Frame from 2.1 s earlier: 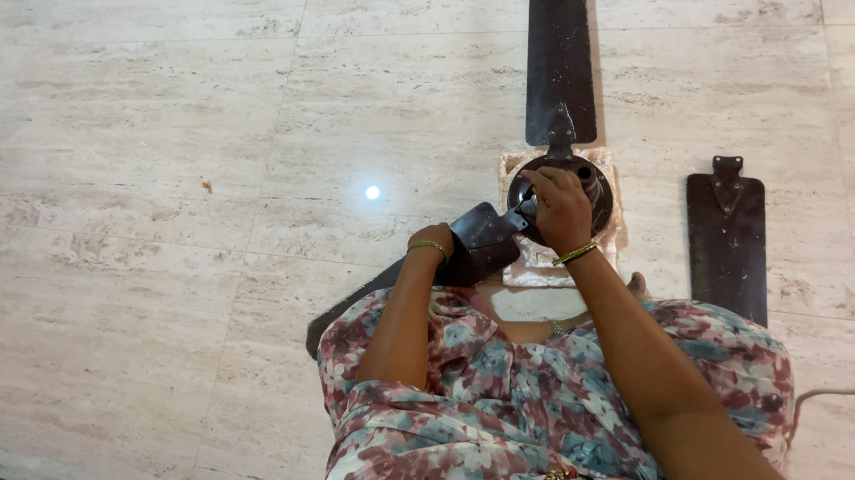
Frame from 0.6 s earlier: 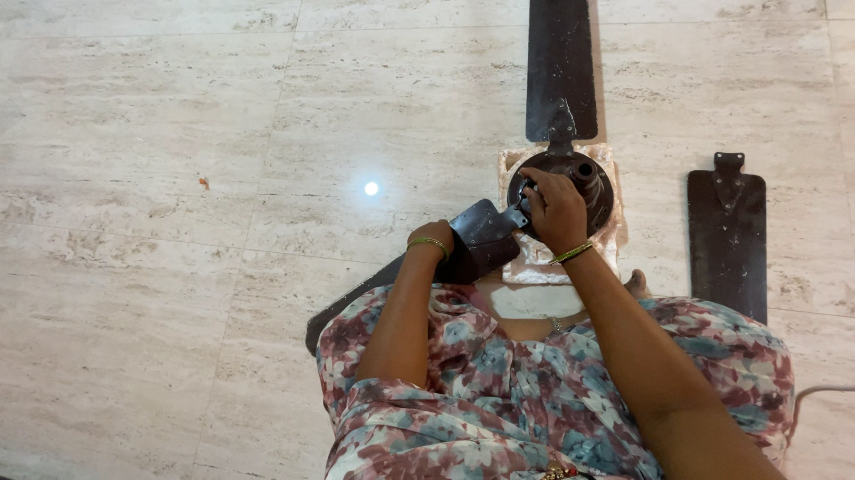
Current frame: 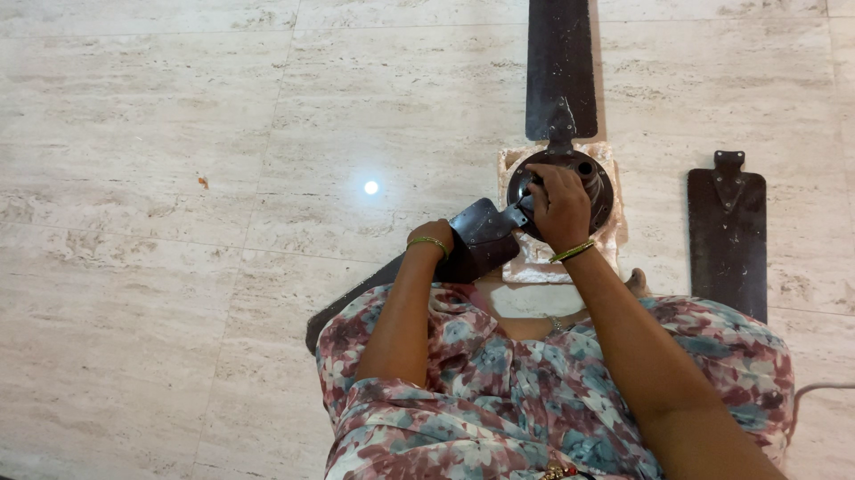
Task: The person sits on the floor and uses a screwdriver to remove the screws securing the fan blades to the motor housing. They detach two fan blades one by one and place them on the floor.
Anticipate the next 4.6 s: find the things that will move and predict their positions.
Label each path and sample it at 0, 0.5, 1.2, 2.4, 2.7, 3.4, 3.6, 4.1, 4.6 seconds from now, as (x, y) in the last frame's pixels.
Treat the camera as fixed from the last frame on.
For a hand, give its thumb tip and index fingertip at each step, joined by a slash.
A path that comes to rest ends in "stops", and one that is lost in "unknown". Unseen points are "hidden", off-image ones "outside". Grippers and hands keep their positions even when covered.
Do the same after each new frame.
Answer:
right hand: (532, 185)/(531, 168) (525, 188)/(523, 173) (522, 190)/(525, 173) (542, 189)/(525, 174) (533, 192)/(524, 176) (523, 192)/(530, 178) (531, 189)/(533, 173) (528, 196)/(535, 188) (527, 199)/(541, 183)

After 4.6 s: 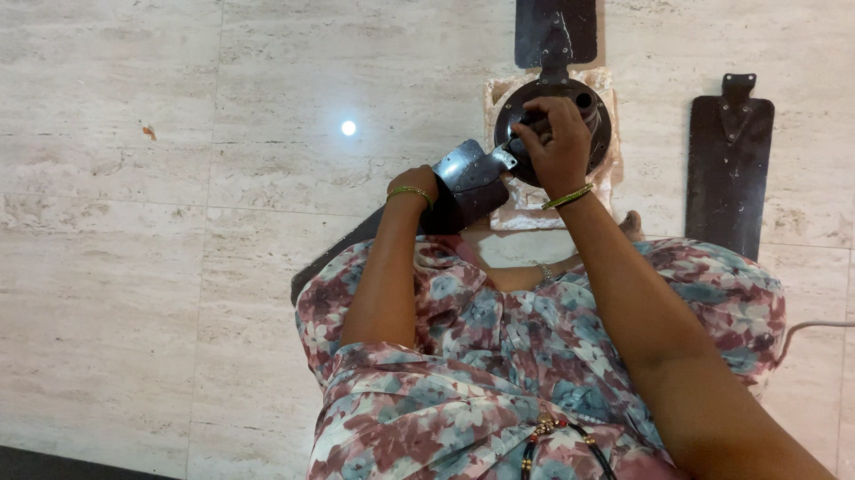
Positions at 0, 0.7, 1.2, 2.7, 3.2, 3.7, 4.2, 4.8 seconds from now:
black-handled screwdriver: (525, 125) (510, 130) (509, 133) hidden (512, 127) (518, 125) (518, 127) (526, 128)
left hand: (428, 184)/(425, 179) (507, 145)/(502, 124) (505, 142)/(505, 125) (507, 145)/(504, 126) (492, 157)/(494, 138) (492, 158)/(489, 153) (496, 158)/(484, 153) (429, 116)/(443, 125)
right hand: (514, 126)/(530, 107) (522, 130)/(503, 112) (511, 131)/(508, 112) (508, 140)/(497, 119) (525, 124)/(518, 108) (532, 121)/(527, 104) (532, 120)/(528, 104) (543, 112)/(543, 94)

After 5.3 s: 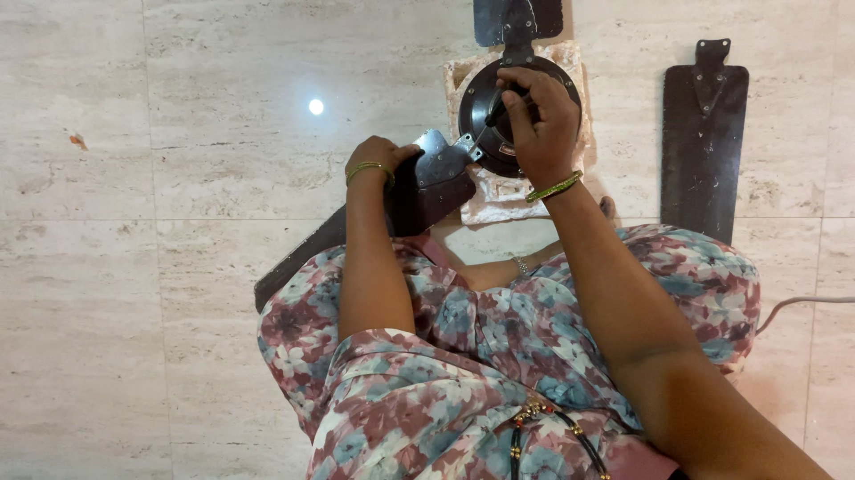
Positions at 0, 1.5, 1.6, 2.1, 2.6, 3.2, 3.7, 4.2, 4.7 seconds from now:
black-handled screwdriver: (494, 112) hidden hidden hidden hidden (762, 271) (683, 195) (606, 121) (600, 105)
dark brown fan blade: (363, 220) outside outside (756, 185) (727, 202) (726, 166) stops
fan motor housing with attached blade: (521, 116) (521, 116) (521, 116) (521, 116) (521, 116) (521, 116) (521, 116) (504, 101) (472, 100)
white foam packing base: (518, 140) (518, 140) (518, 140) (518, 140) (518, 140) (518, 140) (521, 128) (503, 123) (466, 115)
left hand: (417, 150)/(393, 164) (346, 167)/(363, 169) (344, 163)/(363, 167) (351, 156)/(371, 164) (353, 156)/(373, 165) (373, 157)/(387, 161) (483, 193)/(462, 194) (437, 174)/(428, 172) (384, 106)/(370, 117)
right hand: (507, 92)/(504, 73) (808, 109)/(814, 113) outside (762, 200)/(764, 211) (729, 216)/(728, 226) (772, 188)/(776, 185) (607, 126)/(610, 121) (598, 128)/(601, 123) (585, 109)/(599, 100)

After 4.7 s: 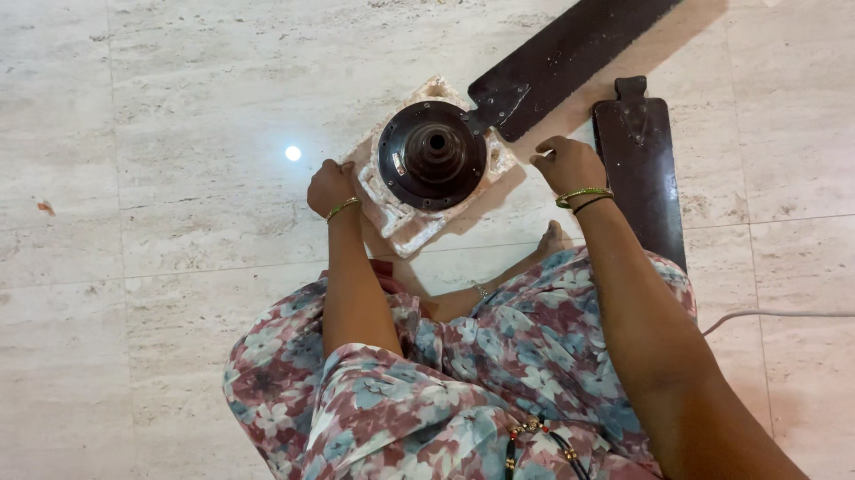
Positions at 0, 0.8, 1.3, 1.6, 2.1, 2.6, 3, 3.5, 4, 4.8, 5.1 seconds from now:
black-handled screwdriver: (545, 155) (568, 199) hidden hidden hidden hidden (541, 169) (515, 171) (511, 172) stops
fan motor housing with attached blade: (432, 155) (434, 154) (438, 175) (432, 169) (436, 178) (445, 191) (452, 186) stops
white foam packing base: (427, 168) (427, 165) (432, 182) (426, 175) (428, 183) (436, 194) stops
left hand: (350, 164)/(337, 175) (346, 157)/(337, 141) (349, 159)/(341, 144) (345, 178)/(329, 178) (358, 206)/(353, 197) (363, 199)/(350, 189) (429, 260)/(418, 248) (451, 251)/(444, 246) (460, 250)/(453, 243) stops
right hand: (532, 158)/(543, 150) (542, 135)/(547, 152) (557, 158)/(557, 160) (528, 105)/(532, 96) (507, 154)/(507, 135) (527, 158)/(528, 147) (544, 135)/(537, 146) (500, 148)/(501, 162) (495, 145)/(498, 160) (494, 166)/(503, 161) (495, 163)/(506, 158)

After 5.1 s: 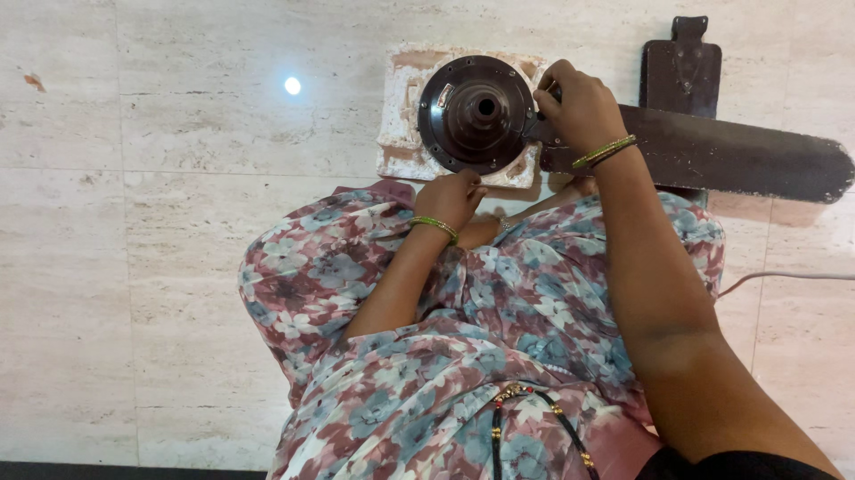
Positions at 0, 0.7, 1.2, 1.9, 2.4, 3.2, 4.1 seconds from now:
black-handled screwdriver: (548, 99) hidden hidden (538, 116) (548, 117) (548, 119) (549, 110)
right hand: (535, 92)/(548, 88) (518, 92)/(549, 117) (499, 107)/(530, 111) (540, 96)/(564, 109) (551, 99)/(586, 100) (556, 100)/(582, 114) (561, 83)/(588, 107)

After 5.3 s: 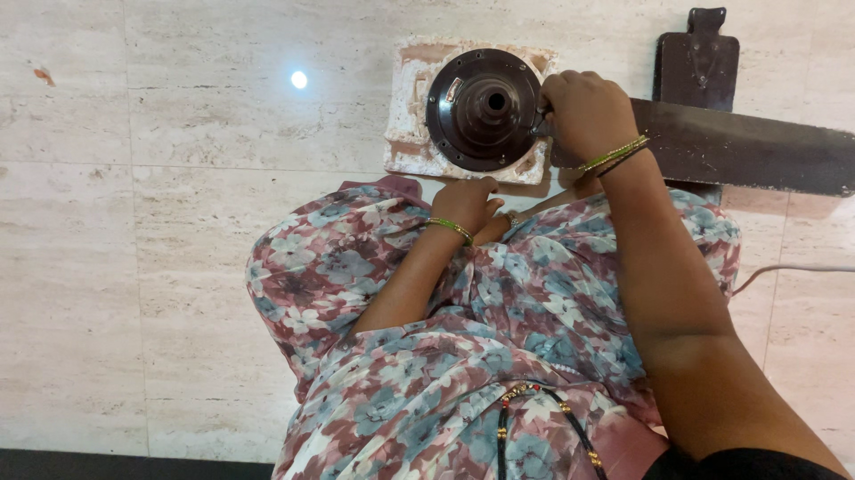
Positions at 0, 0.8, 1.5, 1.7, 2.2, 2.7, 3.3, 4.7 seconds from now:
black-handled screwdriver: (546, 112) (559, 104) (559, 107) (559, 108) (559, 110) (565, 99) (561, 99) (561, 112)
right hand: (548, 113)/(553, 104) (567, 98)/(560, 68) (559, 100)/(557, 75) (550, 111)/(551, 81) (566, 98)/(562, 81) (566, 102)/(584, 96) (565, 103)/(559, 76) (567, 88)/(577, 77)

